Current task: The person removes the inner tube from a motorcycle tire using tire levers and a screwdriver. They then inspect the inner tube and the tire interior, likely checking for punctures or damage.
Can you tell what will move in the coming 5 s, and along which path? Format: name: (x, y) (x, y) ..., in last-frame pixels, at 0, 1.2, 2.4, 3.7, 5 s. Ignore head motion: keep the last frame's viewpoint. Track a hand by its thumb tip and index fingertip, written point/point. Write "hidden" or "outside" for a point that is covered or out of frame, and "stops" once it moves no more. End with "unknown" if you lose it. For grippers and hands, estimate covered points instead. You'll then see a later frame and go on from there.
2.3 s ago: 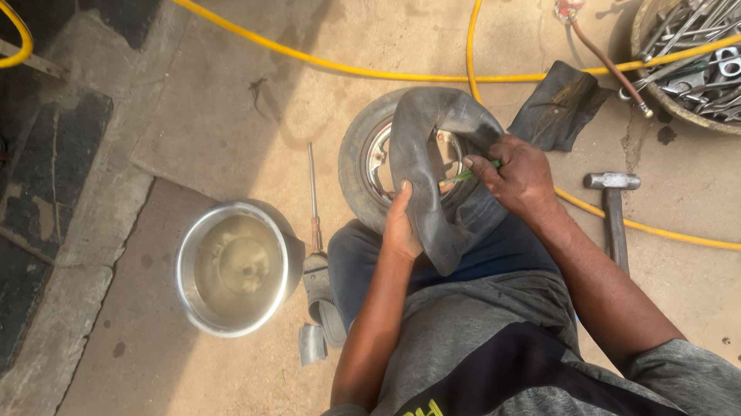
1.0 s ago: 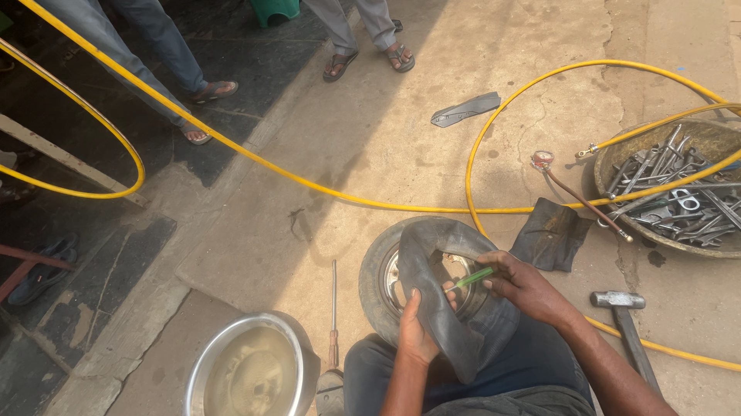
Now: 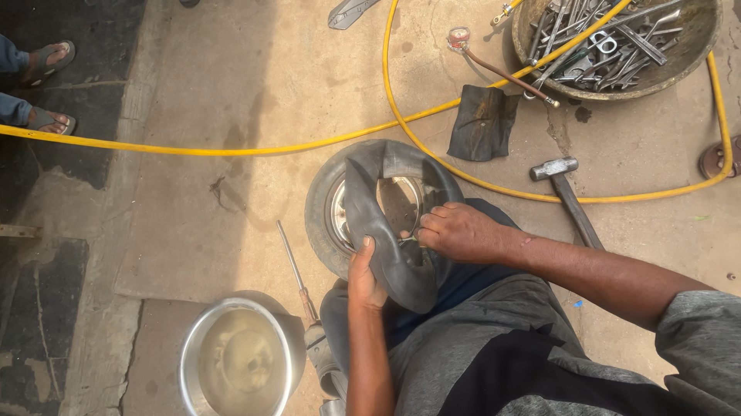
black rubber inner tube: (376, 231) (387, 237) (397, 248) (340, 259) (329, 270)
small green-handled valve tool: (412, 238) hidden hidden hidden (484, 204)
yellow air hose: (401, 121) (401, 121) (499, 27) (398, 259) (377, 295)
left hand: (366, 238)/(386, 228) (363, 215)/(368, 223) (335, 246)/(352, 234) (318, 259)/(338, 240) (329, 328)/(349, 267)
right hand: (428, 243)/(429, 237) (479, 179)/(479, 176) (402, 140)/(424, 119) (360, 263)/(345, 238) (368, 294)/(349, 270)

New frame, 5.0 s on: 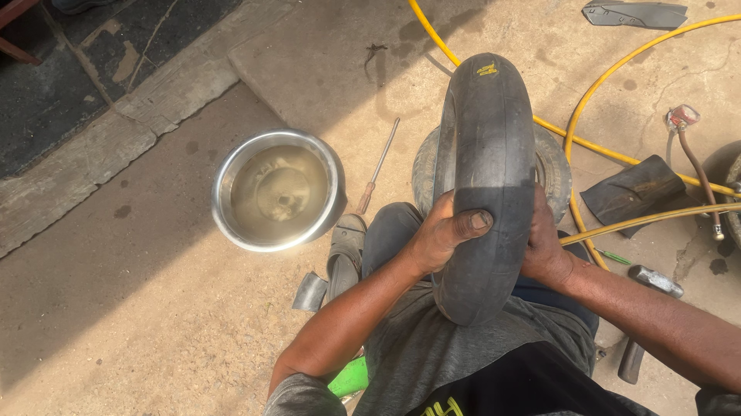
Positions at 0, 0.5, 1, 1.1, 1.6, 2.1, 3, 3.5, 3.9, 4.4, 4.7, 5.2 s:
black rubber inner tube: (489, 185) (489, 183) (485, 180) (485, 179) (492, 147) (456, 179) (486, 180) (525, 168) (531, 173) (546, 184) stops
yellow air hose: (643, 221) (649, 217) (662, 217) (662, 217) (651, 196) (709, 178) stops
left hand: (482, 221)/(501, 198) (475, 223)/(498, 194) (465, 216)/(485, 181) (462, 214)/(480, 179) (472, 282)/(476, 206) (446, 191)/(387, 116) (487, 216)/(448, 136) (532, 237)/(508, 161) (551, 255)/(519, 171) (530, 232)/(518, 175) (528, 223)/(516, 178) (559, 239)/(525, 168)
right hand: (484, 231)/(493, 200) (478, 235)/(487, 202) (468, 229)/(478, 202) (472, 225)/(486, 194) (486, 195)/(492, 158) (486, 253)/(469, 197) (523, 298)/(504, 237) (614, 282)/(618, 183) (534, 300)/(537, 207) (559, 301)/(609, 222) (568, 293)/(619, 225) (594, 284)/(632, 227)

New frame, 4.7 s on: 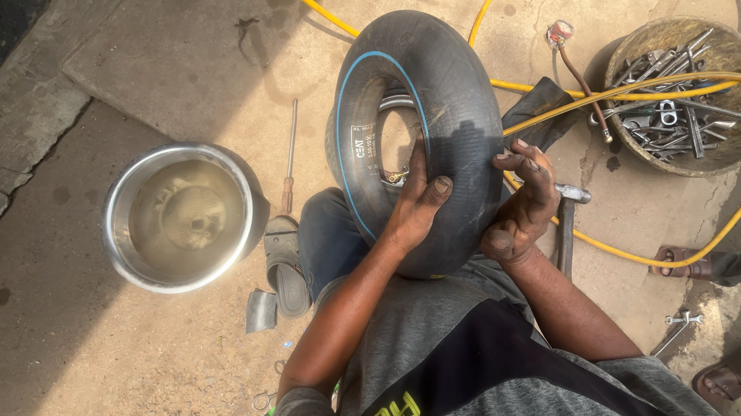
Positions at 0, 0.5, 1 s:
black rubber inner tube: (449, 141) (444, 138) (132, 238)
left hand: (439, 186)/(421, 135) (471, 193)/(425, 124) (226, 187)/(165, 139)
right hand: (492, 244)/(520, 164) (512, 229)/(532, 162) (461, 190)/(463, 181)

